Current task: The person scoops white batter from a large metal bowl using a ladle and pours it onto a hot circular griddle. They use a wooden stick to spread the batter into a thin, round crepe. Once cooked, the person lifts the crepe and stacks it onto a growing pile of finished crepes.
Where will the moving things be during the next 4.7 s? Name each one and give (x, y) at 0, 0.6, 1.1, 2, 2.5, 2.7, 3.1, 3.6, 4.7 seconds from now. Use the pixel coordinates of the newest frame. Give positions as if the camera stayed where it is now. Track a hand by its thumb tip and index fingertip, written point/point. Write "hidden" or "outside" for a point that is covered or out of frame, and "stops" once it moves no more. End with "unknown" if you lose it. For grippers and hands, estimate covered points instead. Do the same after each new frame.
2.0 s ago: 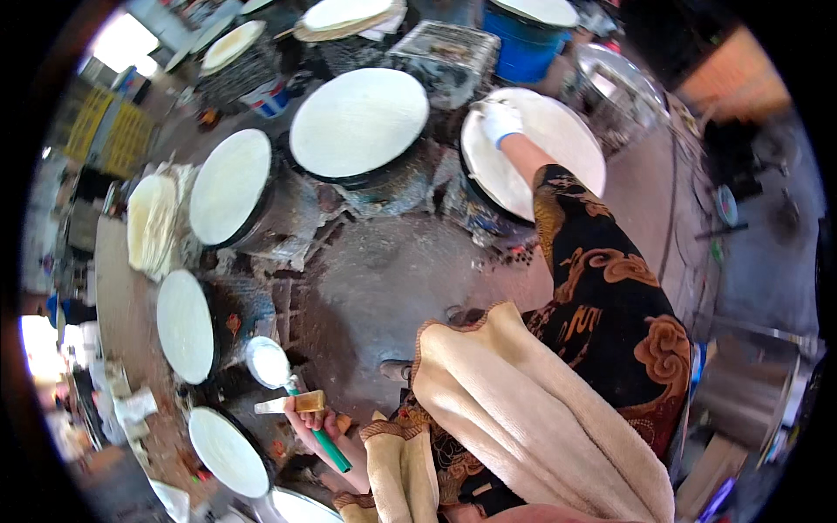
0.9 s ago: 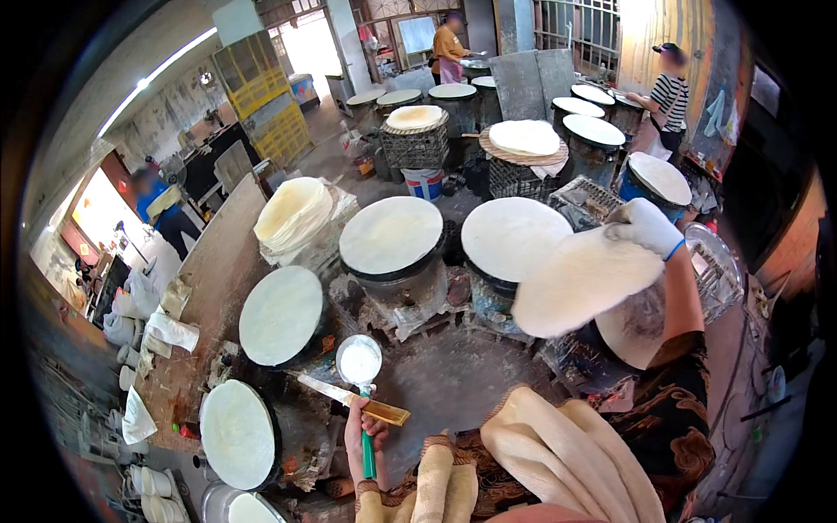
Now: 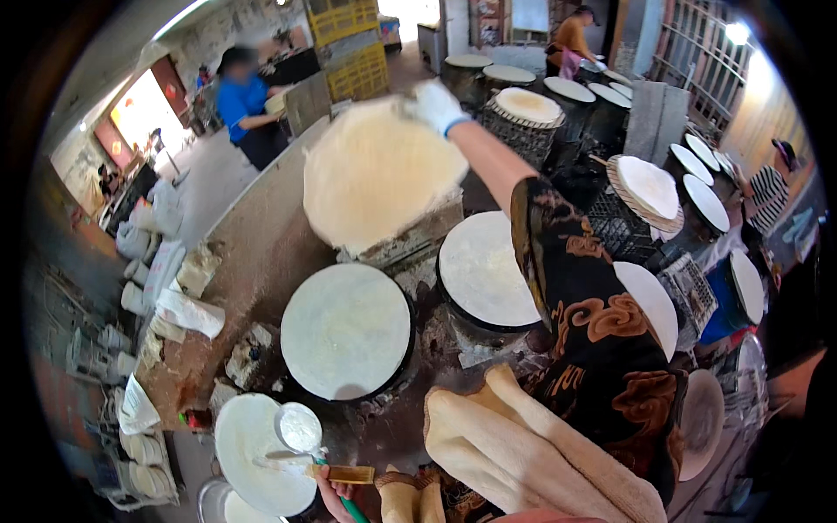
metal ladle with green handle: (318, 456) (322, 449) (316, 464) outside outside outside outside outside (271, 477)
flat wooden spreading stick: (318, 469) (318, 463) (327, 483) outside outside outside outside outside (269, 490)
thin round crepe: (381, 174) (378, 175) (365, 188) (365, 188) (365, 188) (365, 188) (365, 188) (365, 188) hidden
thin round crepe: (260, 454) (260, 454) (260, 454) (271, 451) (239, 469) (250, 463) (255, 473) (285, 312) (375, 177)
left hand: (315, 463)/(322, 480) (322, 460)/(334, 478) (327, 482)/(337, 494) outside outside outside outside outside (271, 489)/(277, 492)
right hand: (394, 107)/(411, 101) (395, 197)/(391, 194) (386, 207)/(375, 192) (284, 388)/(292, 376) (248, 415)/(254, 405) (260, 408)/(264, 400) (254, 416)/(259, 411) (294, 237)/(306, 224) (392, 200)/(394, 197)

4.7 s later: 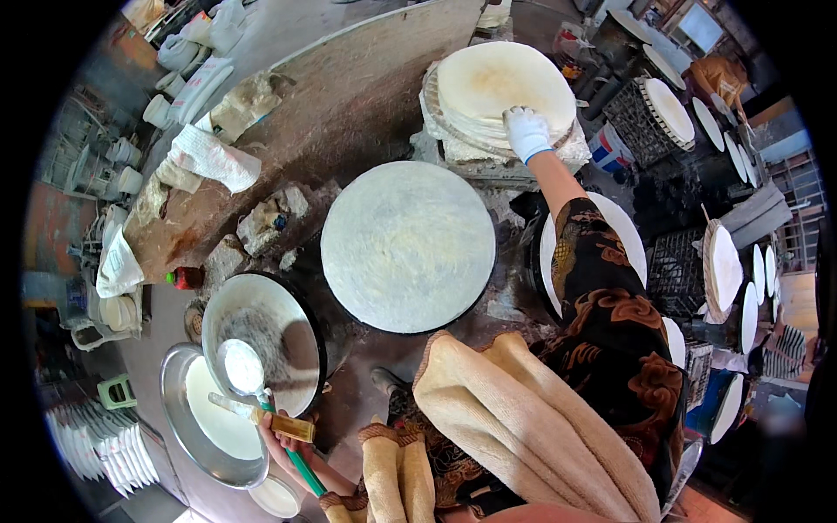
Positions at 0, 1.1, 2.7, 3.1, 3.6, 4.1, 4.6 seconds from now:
metal ladle with green handle: (264, 401) (253, 441) (196, 461) (216, 419) (466, 468) (591, 504) (627, 492)
flat wooden spreading stick: (260, 417) (257, 432) (245, 427) (304, 392) (502, 458) (586, 513) (594, 513)
left hand: (262, 416)/(268, 421) (255, 438)/(261, 440) (193, 458)/(197, 465) (209, 417)/(212, 435) (458, 467)/(468, 472) (593, 502)/(585, 501) (624, 495)/(622, 493)
right hand: (511, 121)/(512, 118) (272, 429)/(279, 423) (271, 433)/(280, 424) (394, 426)/(379, 411) (473, 505)/(462, 497) outside (559, 522)/(555, 514)

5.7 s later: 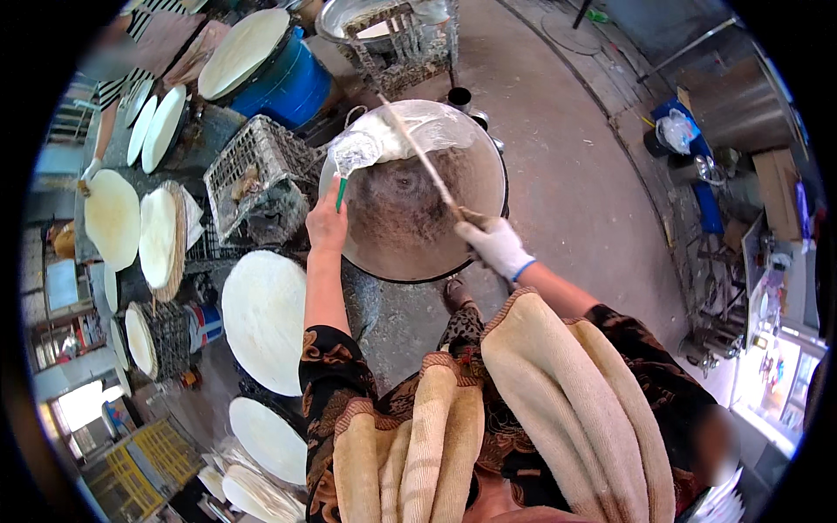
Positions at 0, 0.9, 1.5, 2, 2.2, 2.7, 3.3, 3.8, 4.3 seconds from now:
metal ladle with green handle: (343, 178) (338, 258) (370, 292) (408, 315) (430, 311) (462, 286) (334, 423) (314, 437) (315, 480)
flat wooden spreading stick: (421, 157) (405, 187) (407, 175) (390, 211) (374, 183) (384, 214) (431, 210) (432, 257) (454, 192)
left hand: (341, 202)/(336, 174) (348, 278)/(328, 260) (383, 305)/(361, 297) (424, 326)/(401, 321) (444, 325)/(421, 314) (471, 302)/(449, 285) (337, 433)/(342, 417) (304, 433)/(303, 424) (315, 489)/(313, 474)
right hand: (461, 226)/(464, 211) (476, 198)/(471, 198) (469, 156)/(456, 154) (461, 157)/(448, 159) (416, 147)/(409, 149) (436, 150)/(433, 149) (475, 128)/(471, 130) (505, 285)/(506, 281) (516, 233)/(519, 222)

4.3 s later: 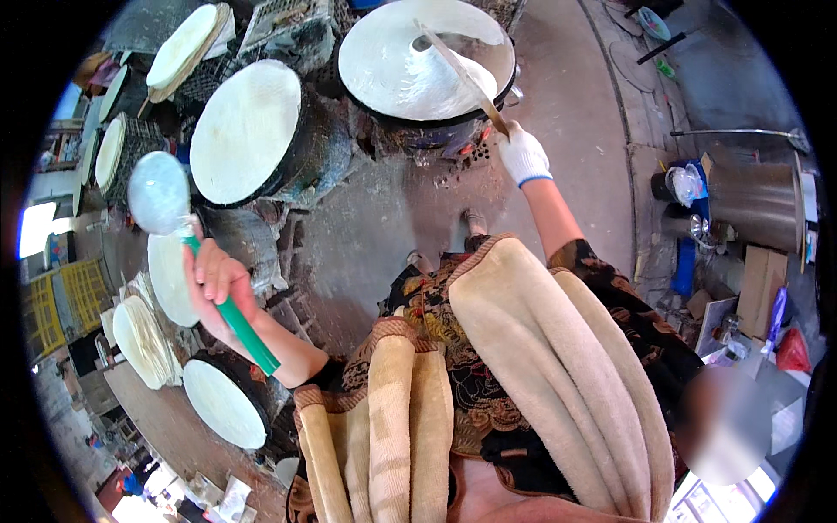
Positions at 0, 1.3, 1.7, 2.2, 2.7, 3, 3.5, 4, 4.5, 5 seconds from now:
metal ladle with green handle: (188, 237) (275, 130) (295, 120) (319, 122) (368, 129) (377, 93) (388, 77) (384, 80) (296, 60) (326, 242)
flat wooden spreading stick: (463, 76) (452, 89) (476, 80) (502, 51) (470, 72) (480, 48) (438, 82) (424, 51) (488, 75) (324, 185)
left hand: (183, 251)/(192, 224) (260, 145)/(288, 115) (276, 132)/(305, 104) (307, 130)/(330, 116) (359, 129)/(363, 138) (378, 91)/(375, 105) (398, 78)/(398, 83) (380, 75)/(374, 94) (303, 66)/(318, 92) (324, 241)/(335, 251)
right hand: (502, 132)/(508, 129) (507, 127)/(510, 129) (525, 118)/(523, 112) (506, 105)/(508, 98) (483, 116)/(478, 115) (498, 79)/(493, 77) (458, 130)/(454, 124) (481, 106)/(472, 101) (498, 130)/(495, 125) (380, 211)/(374, 200)

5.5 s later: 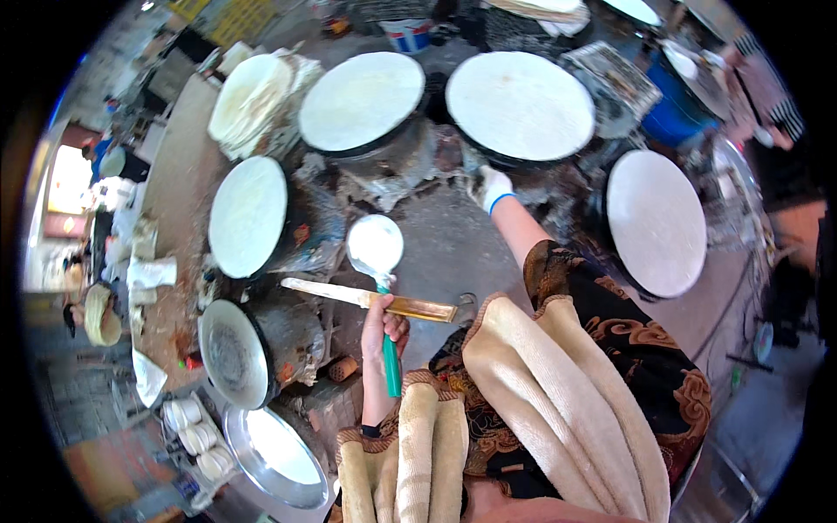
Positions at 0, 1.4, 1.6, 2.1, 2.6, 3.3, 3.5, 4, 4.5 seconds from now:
metal ladle with green handle: (383, 286) (336, 375) (305, 403) (321, 456) (278, 454) (232, 486) (248, 472) (221, 400) (234, 317)
flat wooden spreading stick: (369, 299) (316, 405) (293, 401) (298, 437) (280, 443) (219, 461) (244, 415) (271, 307) (250, 292)
left hand: (383, 295)/(379, 318) (349, 367)/(358, 377) (300, 409)/(317, 407) (323, 454)/(328, 454) (278, 451)/(282, 453) (234, 489)/(240, 497) (249, 474)/(253, 480) (223, 403)/(225, 409) (236, 312)/(241, 317)
right hand: (480, 167)/(477, 167) (378, 365)/(369, 357) (320, 395)/(305, 389) (294, 419)/(302, 413) (288, 432)/(300, 432) (224, 436)/(235, 434) (245, 391)/(256, 387) (304, 294)/(295, 280) (287, 305)/(292, 311)

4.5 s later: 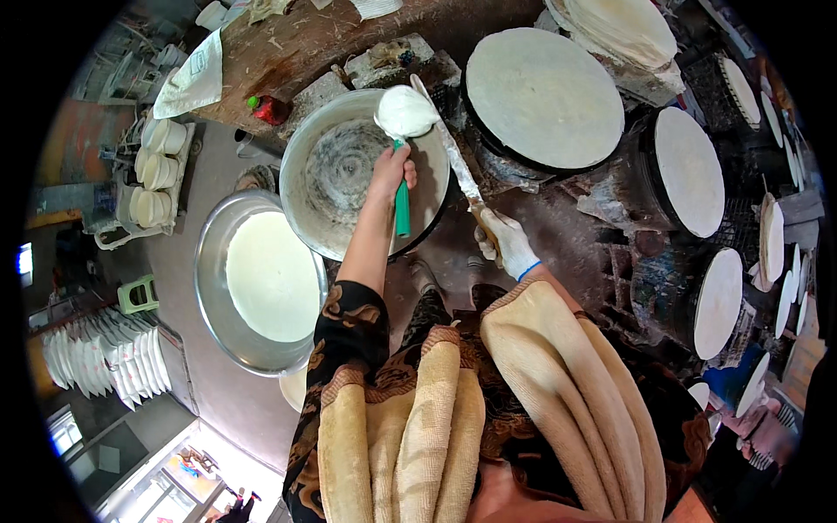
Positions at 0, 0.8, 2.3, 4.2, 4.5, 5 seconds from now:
metal ladle with green handle: (398, 144) (301, 152) (320, 268) (284, 345) (262, 348) (260, 342)
flat wooden spreading stick: (450, 146) (359, 143) (357, 183) (360, 253) (393, 204) (383, 198)
left hand: (407, 144)/(407, 154) (301, 174)/(298, 148) (331, 285)/(312, 273) (275, 342)/(280, 349) (256, 350)/(262, 349) (254, 345)/(261, 346)
right hand: (486, 212)/(475, 216) (395, 198)/(398, 197) (424, 172)/(429, 176) (431, 281)/(433, 269) (451, 256)/(461, 248) (444, 248)/(452, 238)

